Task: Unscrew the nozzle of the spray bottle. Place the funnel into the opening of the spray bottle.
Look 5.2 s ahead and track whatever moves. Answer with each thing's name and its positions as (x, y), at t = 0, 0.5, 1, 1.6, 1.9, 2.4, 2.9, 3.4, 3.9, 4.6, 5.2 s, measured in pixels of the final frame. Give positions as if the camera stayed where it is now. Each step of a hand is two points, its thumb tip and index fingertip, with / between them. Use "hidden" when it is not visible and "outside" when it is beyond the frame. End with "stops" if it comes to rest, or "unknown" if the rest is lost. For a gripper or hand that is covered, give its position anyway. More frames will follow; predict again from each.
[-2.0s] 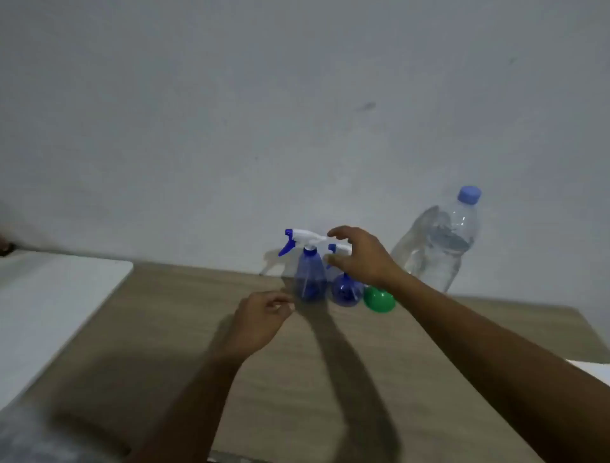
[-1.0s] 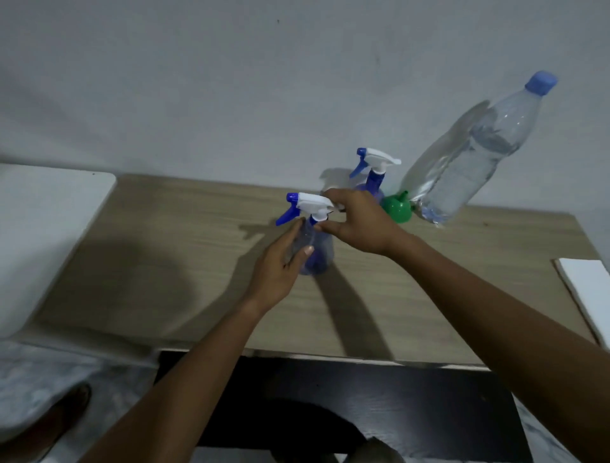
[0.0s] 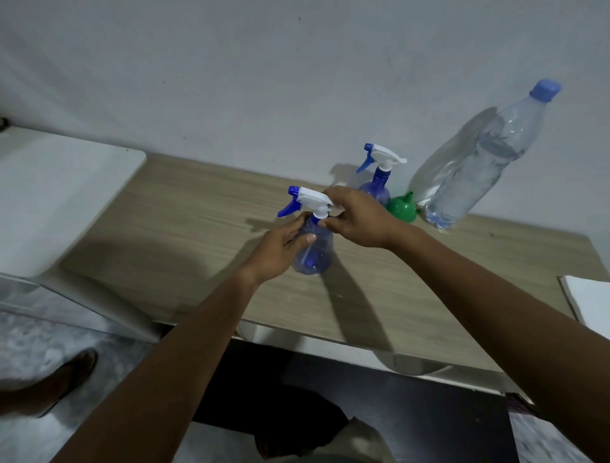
white spray nozzle with dark blue trigger: (312, 200) (314, 199) (316, 198) (315, 197) (315, 203) (316, 197) (377, 67) (334, 223) (334, 234) (339, 237) (339, 237)
green funnel: (402, 208) (402, 208) (402, 208) (402, 208) (402, 208) (402, 208) (402, 208) (402, 208) (402, 208) (394, 216) (348, 198)
left hand: (313, 238)/(314, 213) (313, 238)/(312, 214) (313, 238)/(312, 213) (312, 240)/(313, 215) (312, 238)/(312, 214) (313, 239)/(313, 215) (313, 236)/(318, 212) (325, 240)/(326, 223) (325, 241)/(333, 225) (325, 243)/(332, 225) (327, 243)/(327, 223)
right hand: (320, 222)/(319, 206) (324, 223)/(319, 210) (324, 224)/(320, 214) (319, 226)/(321, 218) (316, 225)/(320, 212) (320, 227)/(323, 212) (367, 118)/(372, 106) (345, 235)/(345, 231) (355, 226)/(360, 226) (404, 208)/(409, 205) (347, 224)/(360, 202)

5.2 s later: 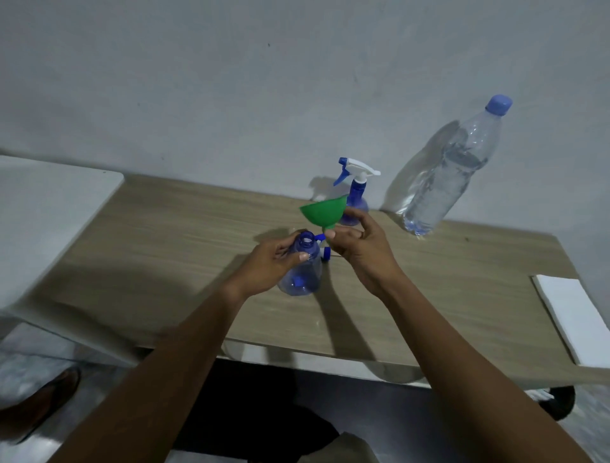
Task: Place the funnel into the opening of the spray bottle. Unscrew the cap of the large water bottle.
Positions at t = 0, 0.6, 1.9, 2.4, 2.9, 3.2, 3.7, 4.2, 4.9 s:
conical blue spray bottle: (301, 269) (301, 273) (321, 278) stops
green funnel: (324, 212) (310, 217) (309, 226) stops
large clear water bottle: (454, 172) (454, 172) (454, 172) (468, 187) (463, 250) (439, 254) (433, 253) stops
light blue bottle cap: (498, 105) (498, 105) (498, 105) (519, 127) (531, 170) (514, 180) (517, 183) (523, 181) (535, 182)
left hand: (307, 256)/(306, 237) (303, 256)/(312, 242) (458, 209)/(443, 188) (505, 176)/(470, 146) (504, 227)/(485, 187) (475, 232)/(461, 187) stops
right hand: (325, 237)/(337, 214) (307, 241)/(320, 207) (492, 146)/(505, 127) (501, 136)/(514, 126) (504, 177)/(517, 167) (480, 189)/(492, 180) (486, 189)/(474, 180) (483, 187)/(478, 179) (484, 189)/(473, 169)

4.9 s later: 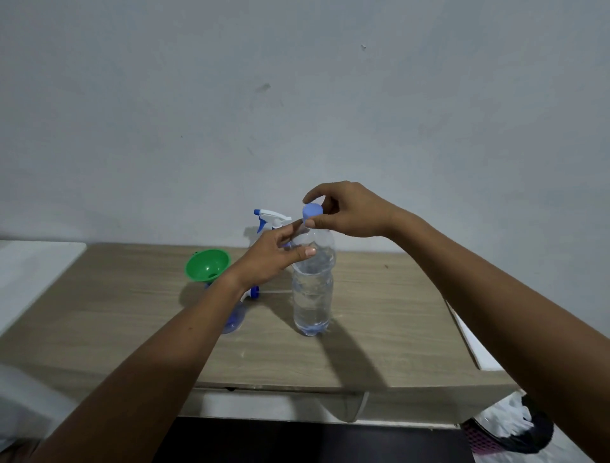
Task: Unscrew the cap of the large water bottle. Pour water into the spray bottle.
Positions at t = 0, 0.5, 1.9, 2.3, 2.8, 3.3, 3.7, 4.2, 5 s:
conical blue spray bottle: (232, 318) (232, 318) (232, 318) (221, 307) stops
large clear water bottle: (313, 276) (313, 275) (290, 280) (263, 283) (261, 307) (274, 322) (281, 323) (286, 322) (288, 322)
light blue bottle cap: (313, 211) (346, 214) hidden (238, 355) stops
left hand: (314, 249)/(312, 221) (313, 252)/(313, 226) (220, 326)/(206, 326) (222, 309)/(208, 285) (219, 306)/(217, 285) stops
right hand: (305, 220)/(305, 207) (340, 220)/(339, 209) (272, 289)/(304, 248) (242, 288)/(280, 254) (249, 309)/(262, 267) (255, 319)/(255, 271) (254, 320)/(253, 269) (256, 321)/(258, 279) (257, 321)/(256, 280)

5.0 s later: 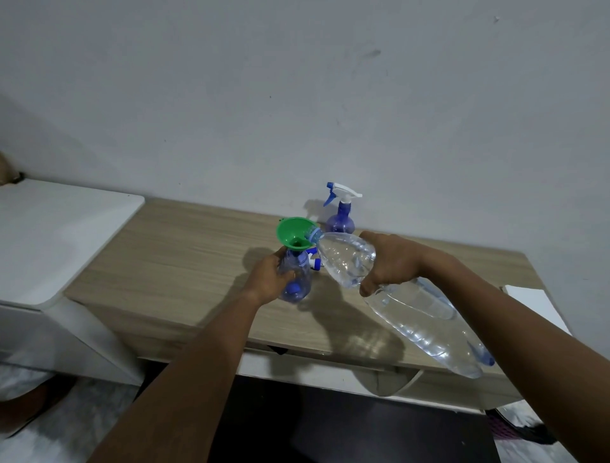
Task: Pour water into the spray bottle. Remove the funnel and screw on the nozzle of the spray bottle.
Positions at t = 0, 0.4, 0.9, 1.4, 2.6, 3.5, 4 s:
conical blue spray bottle: (295, 278) (295, 278) (296, 278) (295, 278) (298, 279) (318, 300) (283, 270)
green funnel: (296, 233) (296, 233) (296, 233) (296, 233) (296, 233) (326, 251) (332, 286)
large clear water bottle: (398, 298) (402, 297) (403, 297) (399, 294) (400, 240) stops
left hand: (298, 274)/(298, 254) (298, 274)/(298, 254) (294, 275)/(297, 255) (298, 274)/(296, 255) (300, 278)/(298, 259) (319, 302)/(318, 278) (283, 274)/(278, 249)
right hand: (361, 293)/(355, 253) (365, 291)/(354, 253) (366, 292)/(355, 251) (361, 287)/(354, 245) (380, 242)/(420, 212) (322, 275)/(332, 246) (323, 300)/(338, 276)

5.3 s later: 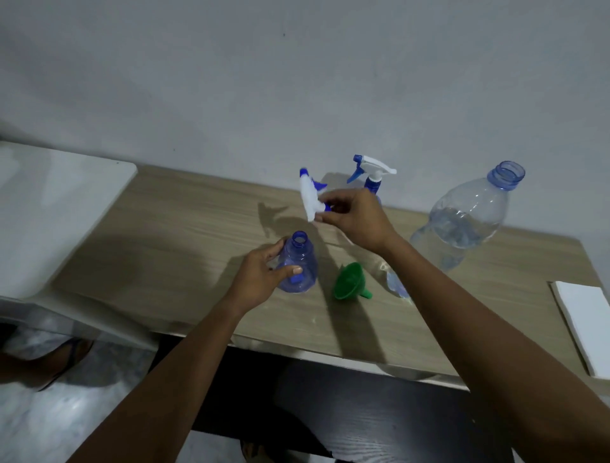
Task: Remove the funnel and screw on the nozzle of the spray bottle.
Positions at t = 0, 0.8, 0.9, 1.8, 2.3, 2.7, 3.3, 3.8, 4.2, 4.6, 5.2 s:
conical blue spray bottle: (297, 265) (297, 268) (297, 269) (296, 270) (296, 273) (297, 270) (297, 270) (298, 272) (297, 279) (288, 294) (294, 327)
white spray nozzle with dark blue trigger: (311, 196) (301, 201) (302, 213) (306, 219) (304, 222) (304, 221) (304, 221) (306, 221) (303, 229) (294, 240) (301, 248)
left hand: (296, 271)/(290, 239) (297, 270)/(293, 240) (297, 269)/(295, 240) (298, 270)/(296, 244) (297, 269)/(295, 250) (298, 270)/(295, 242) (298, 270)/(296, 243) (298, 268)/(295, 243) (297, 279)/(291, 249) (292, 291)/(291, 263) (292, 310)/(294, 300)
right hand: (318, 218)/(319, 203) (302, 228)/(301, 217) (302, 238)/(301, 226) (301, 247)/(305, 231) (283, 246)/(304, 235) (303, 247)/(298, 234) (309, 251)/(305, 230) (294, 246)/(305, 235) (300, 256)/(302, 244) (286, 270)/(297, 262) (285, 270)/(299, 247)

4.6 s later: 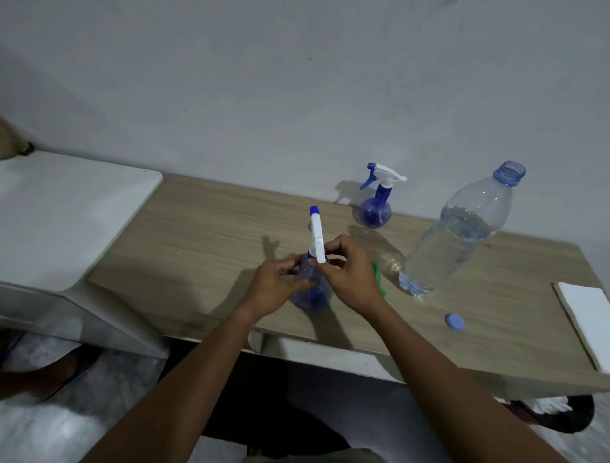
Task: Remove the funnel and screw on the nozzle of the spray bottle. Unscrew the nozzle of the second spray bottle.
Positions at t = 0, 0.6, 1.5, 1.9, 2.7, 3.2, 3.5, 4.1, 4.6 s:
conical blue spray bottle: (312, 285) (320, 314) (305, 335) (306, 334) (304, 331) (309, 271) (328, 207) (337, 198) (337, 194)
white spray nozzle with dark blue trigger: (317, 236) (322, 244) (311, 263) (311, 262) (307, 258) (317, 195) (331, 148) (342, 151) (342, 152)
round blue spray bottle: (377, 205) (377, 205) (377, 205) (377, 205) (377, 205) (377, 205) (377, 205) (373, 209) (341, 243)
left hand: (315, 284)/(312, 259) (316, 299)/(316, 292) (305, 308)/(305, 309) (306, 307)/(305, 309) (303, 302)/(301, 307) (306, 259)/(313, 244) (334, 205)/(331, 191) (347, 196)/(337, 177) (326, 240)/(326, 226)
right hand: (311, 262)/(321, 256) (311, 262)/(321, 242) (302, 273)/(304, 274) (303, 273)/(306, 272) (300, 269)/(305, 271) (315, 223)/(319, 228) (350, 184)/(356, 180) (379, 193)/(387, 187) (341, 225)/(356, 221)

